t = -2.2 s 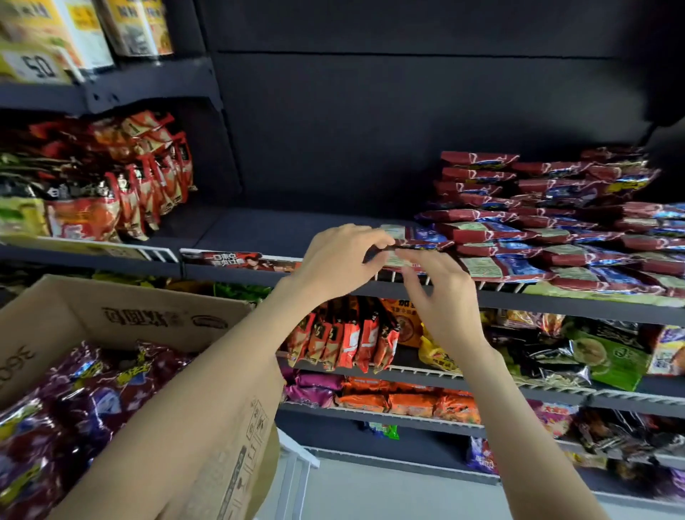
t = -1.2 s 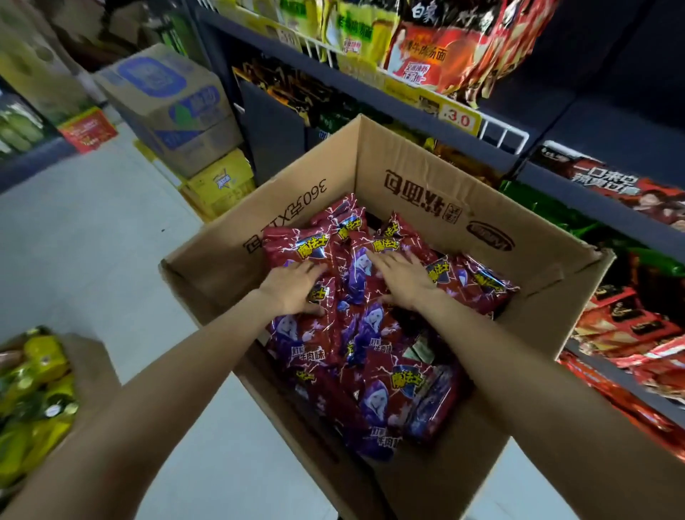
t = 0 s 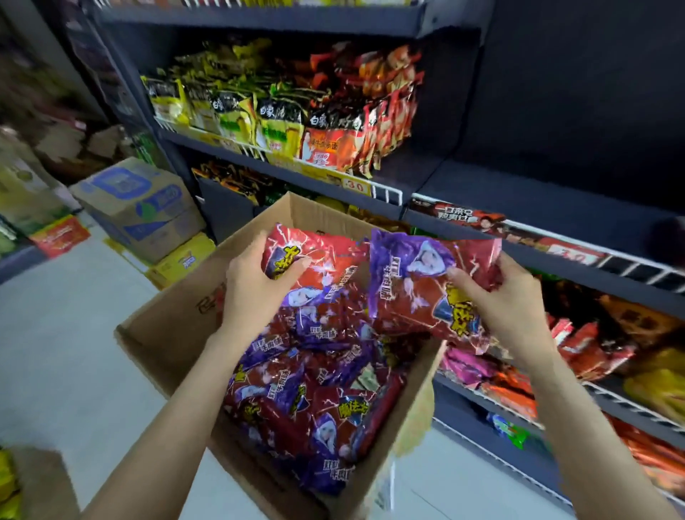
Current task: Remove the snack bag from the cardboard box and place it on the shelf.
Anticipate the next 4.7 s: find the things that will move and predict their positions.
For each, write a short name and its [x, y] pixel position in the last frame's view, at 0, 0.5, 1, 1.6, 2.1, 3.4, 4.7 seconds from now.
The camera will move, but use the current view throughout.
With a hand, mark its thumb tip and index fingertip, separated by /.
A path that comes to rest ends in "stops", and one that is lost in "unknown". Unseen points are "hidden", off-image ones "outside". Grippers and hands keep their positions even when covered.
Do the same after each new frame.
red and purple snack bag: [430, 287] outside outside outside stops
red and purple snack bag: [312, 277] [555, 195] [642, 149] outside outside hidden outside
red and purple snack bag: hidden hidden hidden hidden hidden [375, 320] [466, 252]
red and purple snack bag: hidden hidden hidden hidden hidden [261, 313] [368, 238]
left hand: [308, 256]/[281, 235] [597, 182]/[561, 165] [671, 139]/[667, 111] outside outside [269, 316]/[270, 285] [353, 242]/[352, 178]
right hand: [448, 267]/[459, 268] outside outside outside outside [368, 314]/[346, 290] [501, 235]/[499, 238]

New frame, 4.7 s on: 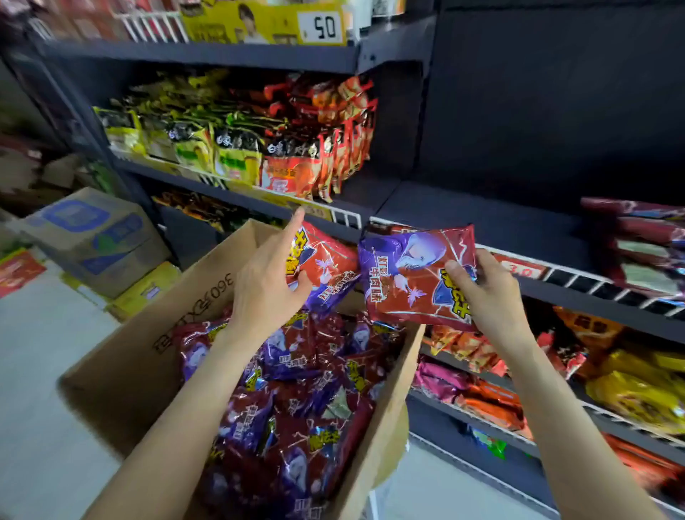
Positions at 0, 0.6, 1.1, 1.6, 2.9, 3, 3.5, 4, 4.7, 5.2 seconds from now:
red and purple snack bag: [417, 276] outside [681, 185] outside stops
red and purple snack bag: [321, 268] [555, 163] [624, 137] outside hidden hidden hidden hidden hidden [676, 172]
red and purple snack bag: hidden hidden hidden hidden hidden [290, 339] [290, 339] [295, 343] [382, 274] [628, 254]
red and purple snack bag: hidden hidden hidden hidden hidden [215, 344] [215, 344] [225, 339] [283, 274] [501, 218]
left hand: [307, 272]/[300, 209] [514, 173]/[544, 114] [584, 142]/[615, 115] outside [295, 309]/[296, 305] [250, 326]/[255, 321] [229, 348]/[223, 305] [229, 342]/[240, 304] [279, 274]/[274, 231] [486, 212]/[492, 173]
right hand: [448, 258]/[447, 261] outside [644, 216]/[637, 190] outside [342, 291]/[334, 282] [311, 300]/[302, 287] [283, 334]/[278, 303] [288, 331]/[284, 312] [392, 263]/[407, 257] [672, 261]/outside

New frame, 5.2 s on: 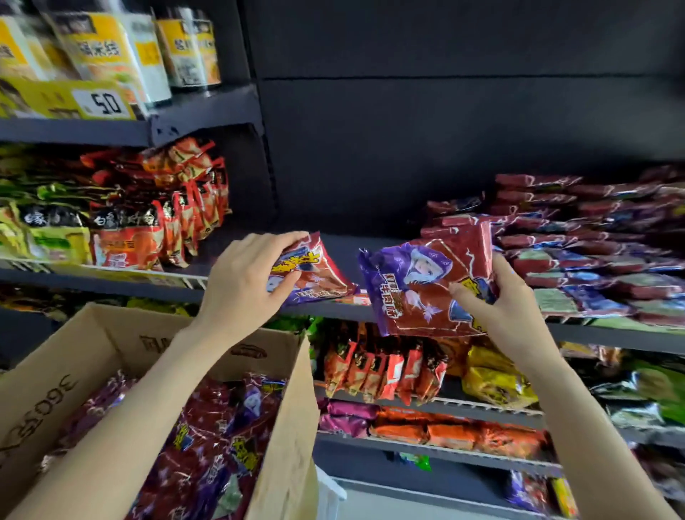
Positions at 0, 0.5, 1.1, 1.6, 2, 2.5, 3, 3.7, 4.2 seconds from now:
red and purple snack bag: [428, 279] [462, 158] [440, 199] [455, 199] stops
red and purple snack bag: [310, 272] [387, 192] [442, 153] [472, 179] [459, 183] stops
red and purple snack bag: hidden hidden hidden hidden hidden hidden [212, 429] [212, 429] [192, 446]
red and purple snack bag: hidden hidden hidden hidden hidden hidden hidden outside [69, 514]
left hand: [300, 268]/[297, 231] [372, 196]/[374, 169] [427, 164]/[432, 142] [473, 180]/[475, 175] [461, 167]/[464, 160] [365, 269]/[363, 272] [116, 471]/[130, 453] outside/[161, 483] [94, 509]/[96, 480]
right hand: [448, 283]/[454, 260] [485, 170]/[481, 146] [457, 202]/[451, 192] [467, 207]/[471, 203] [491, 197]/[483, 193] [396, 265]/[395, 258] [205, 418]/[191, 403] [202, 424]/[194, 424] [177, 424]/[172, 415]

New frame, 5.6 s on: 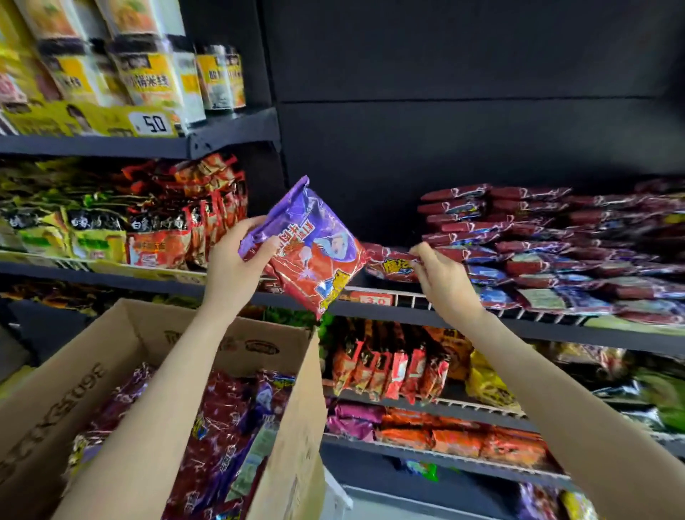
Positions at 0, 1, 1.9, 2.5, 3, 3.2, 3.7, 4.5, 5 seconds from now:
red and purple snack bag: [387, 264] [392, 285] stops
red and purple snack bag: [308, 249] [420, 205] [385, 265] [400, 265] stops
red and purple snack bag: hidden hidden hidden hidden [195, 434] [195, 434] [202, 434] [203, 360] [266, 282]
red and purple snack bag: hidden hidden hidden hidden [123, 443] [123, 443] [124, 447] [106, 400] [156, 347]
left hand: [276, 236]/[273, 220] [372, 232]/[366, 230] [362, 285]/[366, 272] [206, 383]/[212, 380] [116, 453]/[129, 418] [131, 453]/[144, 410] [137, 460]/[149, 424] [112, 371]/[107, 363] [159, 304]/[147, 303]
right hand: [414, 263]/[415, 256] [440, 206]/[454, 195] [388, 263]/[387, 238] [249, 347]/[248, 347] [176, 392]/[177, 384] [198, 410]/[195, 391] [203, 428]/[197, 401] [219, 344]/[226, 327] [308, 262]/[305, 261]

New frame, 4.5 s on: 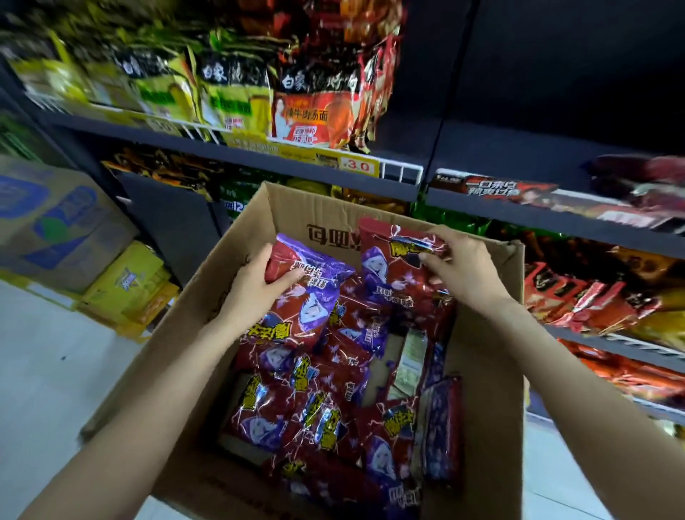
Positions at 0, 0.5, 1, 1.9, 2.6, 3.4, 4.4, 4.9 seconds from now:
red and purple snack bag: [405, 268] [660, 180] outside hidden outside stops
red and purple snack bag: [300, 298] [409, 253] [604, 133] outside [673, 110] [676, 122] stops
left hand: [302, 269]/[290, 257] [410, 197]/[396, 194] [609, 97]/[602, 61] outside [669, 174]/[665, 151] [390, 267]/[385, 267] [275, 345]/[251, 308] [281, 319]/[284, 309]
right hand: [422, 252]/[423, 232] outside outside outside outside [445, 247]/[438, 251] [338, 306]/[338, 284] [336, 306]/[331, 292]

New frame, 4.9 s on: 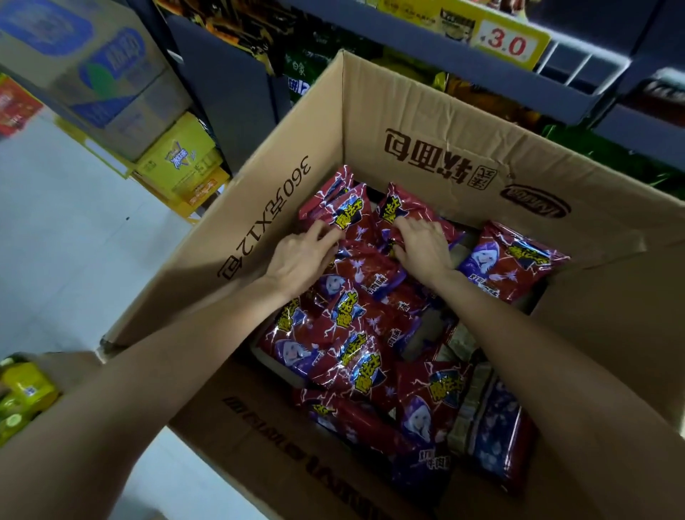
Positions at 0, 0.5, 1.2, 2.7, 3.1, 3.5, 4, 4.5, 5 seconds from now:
red and purple snack bag: [412, 241] [434, 239] hidden outside outside outside outside hidden hidden
red and purple snack bag: [348, 263] [349, 231] outside outside outside outside outside hidden hidden
left hand: [332, 247]/[338, 235] [344, 234]/[348, 218] outside outside outside outside [551, 234]/[537, 231] [347, 224]/[347, 182] [342, 218]/[334, 195]
right hand: [398, 244]/[397, 226] [466, 230]/[468, 200] unknown

